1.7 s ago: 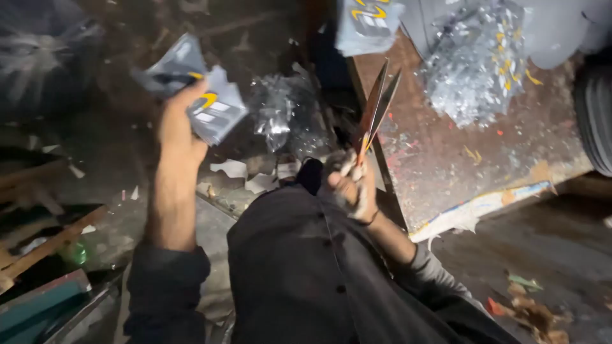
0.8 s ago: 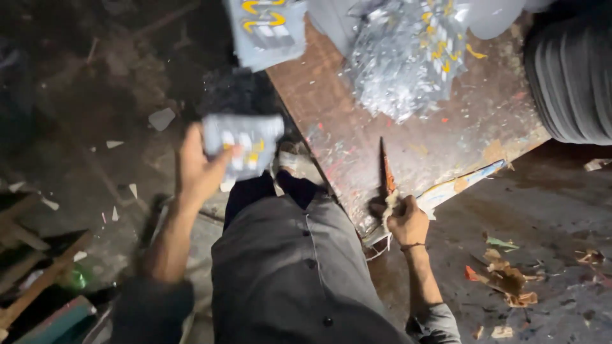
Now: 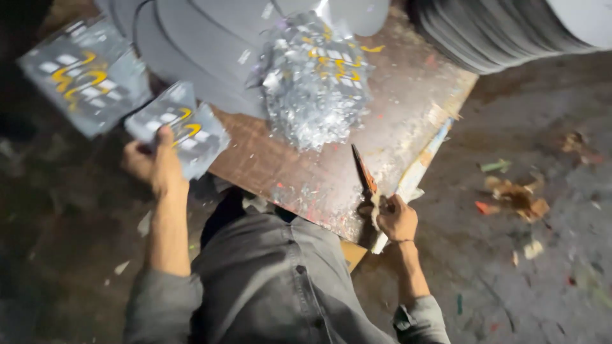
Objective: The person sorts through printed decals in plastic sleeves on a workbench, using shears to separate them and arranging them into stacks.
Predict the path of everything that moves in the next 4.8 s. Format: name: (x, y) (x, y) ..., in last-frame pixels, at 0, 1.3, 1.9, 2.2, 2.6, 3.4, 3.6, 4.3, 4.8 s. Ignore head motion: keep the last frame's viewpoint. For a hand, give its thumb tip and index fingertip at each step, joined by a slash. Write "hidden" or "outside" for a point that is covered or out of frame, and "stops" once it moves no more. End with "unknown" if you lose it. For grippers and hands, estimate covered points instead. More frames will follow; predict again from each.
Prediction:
shears with wrapped handles: (372, 192) (419, 171) stops
stack of gray and yellow decals: (180, 131) (183, 97) stops
loose pile of decals in plastic sleeves: (314, 81) (381, 93) (382, 130) (389, 116) (389, 116) (389, 116) (335, 119) (322, 116) (322, 116)
left hand: (169, 128)/(150, 138) (259, 187)/(245, 182) (303, 192)/(296, 186) (307, 206)/(299, 198) (301, 215)/(291, 209) (307, 215)/(299, 210) (309, 215)/(301, 209) (272, 226)/(262, 223) (291, 217)/(282, 212)
right hand: (381, 210)/(388, 203) (426, 103)/(427, 64) (393, 118)/(399, 98) (360, 71)/(387, 48) (348, 62)/(381, 53) (415, 51)/(411, 39) (349, 97)/(324, 73) (293, 58)/(293, 46) (338, 115)/(332, 72)

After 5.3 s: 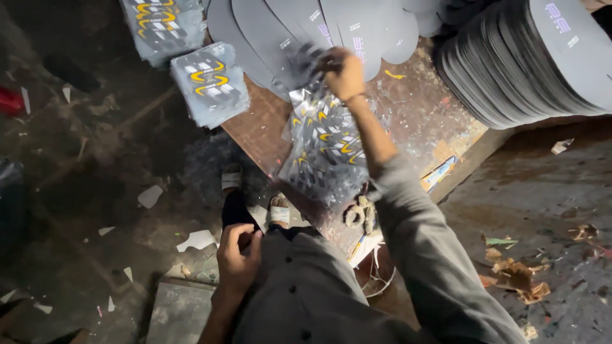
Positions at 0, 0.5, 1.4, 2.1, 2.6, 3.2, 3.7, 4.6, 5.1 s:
bundle of decals with clear plastic edges: hidden hidden (261, 210) (252, 222) (248, 221) (230, 227) (254, 231) (243, 231) (242, 230)
left hand: (258, 231)/(251, 224) (275, 225)/(268, 217) (249, 207)/(269, 197) (213, 222)/(259, 197) (211, 210)/(263, 191) (201, 221)/(231, 193) (227, 221)/(256, 189) (215, 223)/(241, 191) (228, 223)/(246, 192)
right hand: (332, 67)/(331, 53) (332, 196)/(329, 178) (289, 264)/(278, 247) (323, 139)/(350, 122) (260, 271)/(252, 260) (345, 168)/(349, 153) (393, 181)/(394, 170) (326, 184)/(312, 172) (279, 229)/(281, 219)

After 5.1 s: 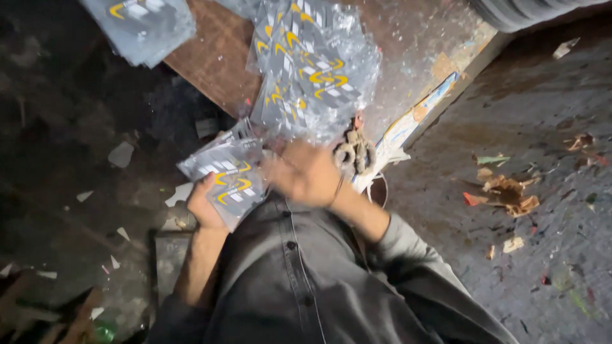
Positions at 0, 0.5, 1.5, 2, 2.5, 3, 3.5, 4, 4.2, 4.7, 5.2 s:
bundle of decals with clear plastic edges: (228, 180) (231, 176) (246, 181) (240, 190) (231, 188) (232, 176) (228, 180) (224, 180) (230, 178) (226, 174) (210, 180)
left hand: (209, 174)/(225, 137) (204, 181)/(242, 145) (235, 194)/(259, 155) (214, 196)/(249, 148) (212, 198)/(231, 131) (211, 176)/(241, 137) (214, 186)/(224, 131) (212, 176)/(223, 129) (214, 175)/(225, 131) (204, 180)/(221, 126) (180, 189)/(206, 131)
right hand: (268, 173)/(269, 163) (331, 152)/(328, 145) (273, 219)/(244, 145) (265, 228)/(255, 131) (259, 190)/(258, 145) (259, 217)/(251, 201) (354, 67)/(354, 58) (361, 121)/(357, 119) (281, 188)/(284, 182) (274, 162)/(283, 152) (324, 131)/(319, 128)

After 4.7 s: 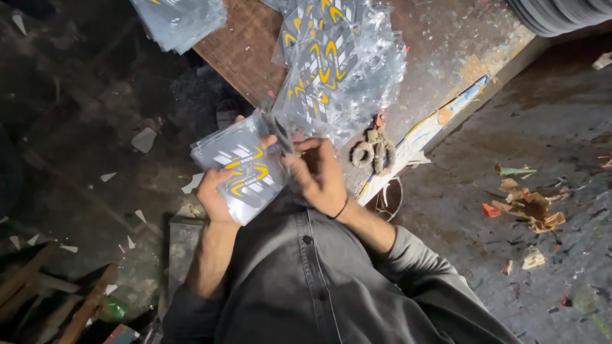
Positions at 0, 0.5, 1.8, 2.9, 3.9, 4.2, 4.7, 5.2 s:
bundle of decals with clear plastic edges: (244, 166) (229, 170) (238, 176) (243, 177) (242, 170) (246, 182) (233, 177) (243, 174)
left hand: (223, 171)/(242, 119) (200, 177)/(228, 123) (212, 186)/(236, 124) (207, 177)/(245, 126) (218, 176)/(249, 124) (231, 186)/(250, 126) (218, 189)/(223, 126) (212, 170)/(245, 126)
right hand: (292, 158)/(301, 148) (343, 129)/(339, 126) (326, 100)/(325, 89) (287, 197)/(278, 189) (270, 213)/(269, 196) (267, 215)/(247, 149) (296, 136)/(302, 102) (285, 217)/(273, 197)

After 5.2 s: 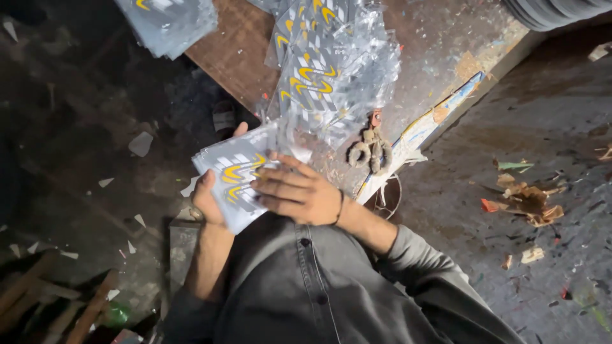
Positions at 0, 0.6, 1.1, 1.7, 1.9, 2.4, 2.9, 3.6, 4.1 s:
left hand: (210, 173)/(242, 127) (211, 178)/(234, 130) (215, 171)/(239, 125) (212, 174)/(229, 126) (212, 171)/(238, 128) (212, 185)/(235, 125) (216, 182)/(231, 126) (204, 179)/(237, 125) (226, 201)/(230, 128)
right hand: (284, 220)/(272, 199) (312, 109)/(310, 85) (261, 224)/(257, 207) (338, 130)/(339, 118) (280, 208)/(259, 193) (287, 173)/(281, 163) (325, 103)/(329, 86) (267, 213)/(266, 192) (359, 159)/(378, 140)

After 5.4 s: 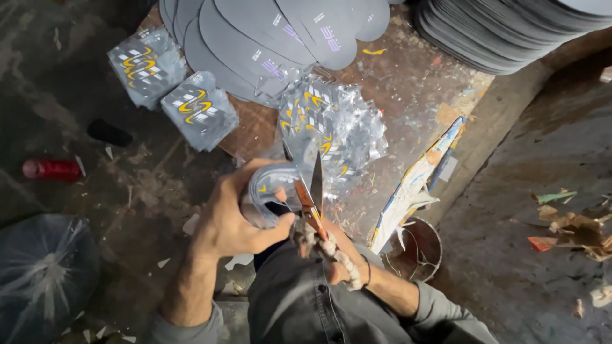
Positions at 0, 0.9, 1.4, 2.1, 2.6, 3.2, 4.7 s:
shears with wrapped handles: (310, 210) (311, 221) (326, 230) (362, 197) (305, 261) (222, 272) (171, 305)
bundle of decals with clear plastic edges: (271, 191) (271, 210) (270, 225) (263, 226) (161, 219) (132, 226) (79, 282)
left hand: (288, 215)/(285, 166) (295, 215)/(293, 196) (293, 231)/(295, 201) (273, 229)/(263, 218) (166, 226)/(154, 210) (132, 221)/(97, 200) (69, 266)/(88, 246)
right hand: (330, 280)/(299, 233) (307, 251)/(308, 226) (331, 249)/(331, 237) (338, 232)/(350, 223) (314, 288)/(317, 268) (276, 320)/(260, 285) outside/(208, 287)

